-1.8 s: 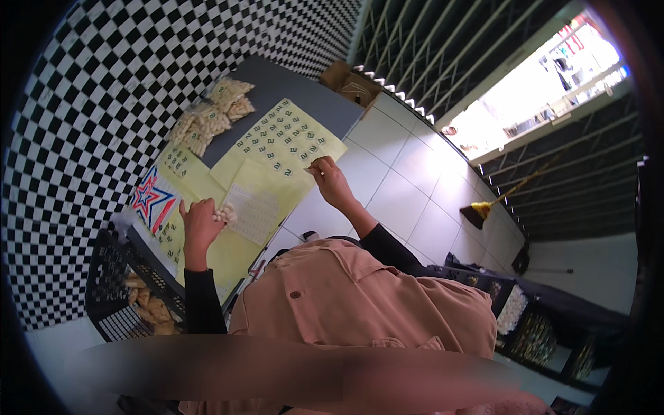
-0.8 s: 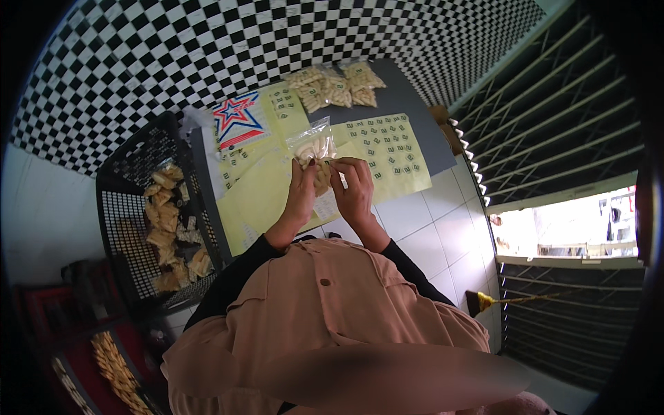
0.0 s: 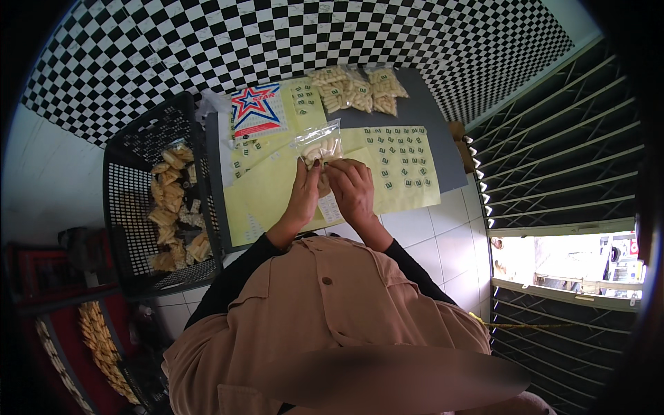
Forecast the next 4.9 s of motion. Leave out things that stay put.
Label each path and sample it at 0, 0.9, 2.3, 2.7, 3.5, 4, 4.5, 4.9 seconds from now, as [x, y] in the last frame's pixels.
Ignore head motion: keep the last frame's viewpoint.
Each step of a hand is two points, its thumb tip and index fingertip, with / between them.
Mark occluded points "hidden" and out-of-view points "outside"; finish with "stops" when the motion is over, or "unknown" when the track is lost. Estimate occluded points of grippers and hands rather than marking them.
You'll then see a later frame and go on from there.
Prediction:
clear bag of pale snack sticks: [320, 158] [324, 176] [280, 187] [280, 187] [280, 187] [287, 191] [284, 195] [281, 195]
yellow sheet of small white labels: [331, 204] [331, 204] [344, 190] [345, 191] [345, 193] [335, 192] stops
round green logo sticker: [322, 163] [324, 179] [277, 187] [277, 187] [277, 187] [281, 190] [286, 192] [281, 196]
small white label: hidden hidden hidden hidden [363, 178] [364, 169] [322, 169] [303, 170]
left hand: [315, 162]/[319, 155] [322, 178]/[316, 170] [347, 172]/[348, 161] [348, 172]/[351, 160] [349, 170]/[350, 160] [303, 165]/[288, 146] [286, 175]/[275, 163] [276, 169]/[279, 167]
right hand: [333, 176]/[330, 171] [331, 177]/[336, 182] [366, 177]/[367, 172] [362, 176]/[365, 170] [360, 179]/[362, 175] [367, 173]/[369, 168] [326, 172]/[327, 167] [306, 169]/[308, 166]

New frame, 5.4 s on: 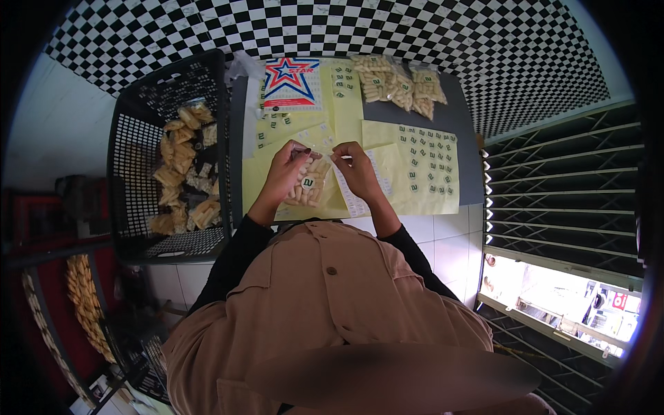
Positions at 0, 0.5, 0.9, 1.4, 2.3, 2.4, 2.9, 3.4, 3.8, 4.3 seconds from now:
clear bag of pale snack sticks: [308, 182] [315, 182] [323, 185] [353, 143] [397, 83] stops
round green logo sticker: [308, 183] [316, 185] [323, 187] [354, 143] hidden hidden hidden hidden hidden hidden
packet of golden crackers: [204, 214] [204, 214] [204, 214] [204, 214] [204, 214] [204, 214] [223, 185] [208, 164] [202, 156] [202, 156]
packet of golden crackers: [179, 217] [179, 217] [179, 217] [179, 217] [179, 217] [179, 217] [179, 217] [179, 217] [197, 213] [186, 189]
left hand: [306, 151]/[311, 148] [314, 155]/[318, 153] [322, 157]/[325, 156] [312, 145]/[314, 137] [174, 159]/[175, 154] [183, 158]/[182, 155] [233, 201]/[228, 178] [213, 166]/[210, 159] [218, 214]/[209, 204] [208, 189]/[202, 178]
right hand: [334, 157]/[337, 153] [342, 155]/[345, 148] [339, 162]/[340, 162] [354, 153]/[357, 150] [340, 142]/[337, 136] [340, 142]/[338, 135] [353, 175]/[354, 167] [350, 181]/[351, 173] [343, 185]/[344, 175] [342, 185]/[343, 176]

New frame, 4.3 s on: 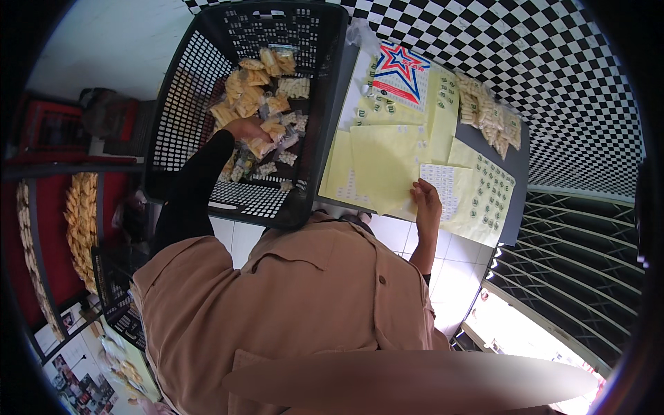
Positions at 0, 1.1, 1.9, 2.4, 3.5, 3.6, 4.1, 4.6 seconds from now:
clear bag of pale snack sticks: [294, 87] [288, 88] [275, 68] [428, 137] [438, 166] stops
packet of golden crackers: [266, 139] hidden [281, 146] stops
left hand: [271, 143]/[263, 130] [311, 103]/[309, 81] [285, 75]/[267, 60] [395, 156]/[388, 113] [429, 209]/[437, 200] [431, 208]/[439, 199] [439, 181]/[446, 161] [444, 183]/[441, 171]
right hand: [418, 190]/[420, 181] [422, 214]/[425, 206] [450, 203]/[452, 197] [424, 165]/[412, 153] [452, 215]/[455, 210] [452, 216]/[455, 210] [451, 218]/[456, 210] [453, 210]/[457, 204]

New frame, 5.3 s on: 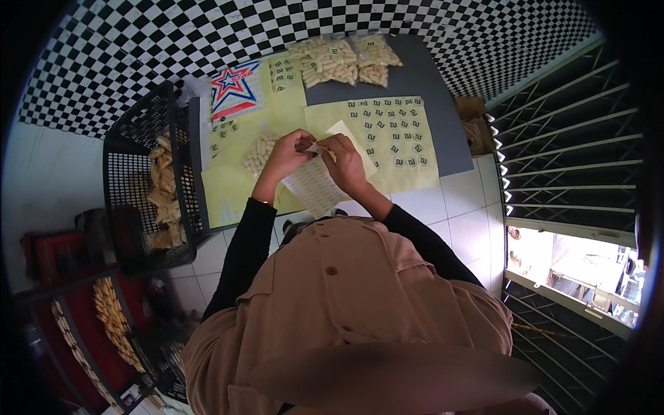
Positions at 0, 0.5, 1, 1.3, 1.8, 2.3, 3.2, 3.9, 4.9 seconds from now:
clear bag of pale snack sticks: [259, 154] [259, 154] [259, 154] [259, 154] [259, 154] [263, 159] [230, 181] [251, 189] [295, 185]
small white label: hidden hidden hidden [322, 153] [327, 149] [328, 146] [276, 147] [286, 155] hidden
left hand: [312, 155]/[313, 141] [317, 158]/[320, 140] [321, 157]/[322, 142] [319, 156]/[321, 143] [319, 153]/[318, 138] [277, 148]/[262, 133] [256, 156]/[264, 150] [274, 164]/[276, 155] [297, 161]/[301, 158]
right hand: [324, 153]/[323, 147] [327, 152]/[330, 147] [331, 154]/[332, 151] [327, 158]/[329, 152] [330, 156]/[332, 149] [329, 151]/[335, 146] [278, 153]/[285, 151] [288, 158]/[297, 150] [372, 162]/[377, 152]

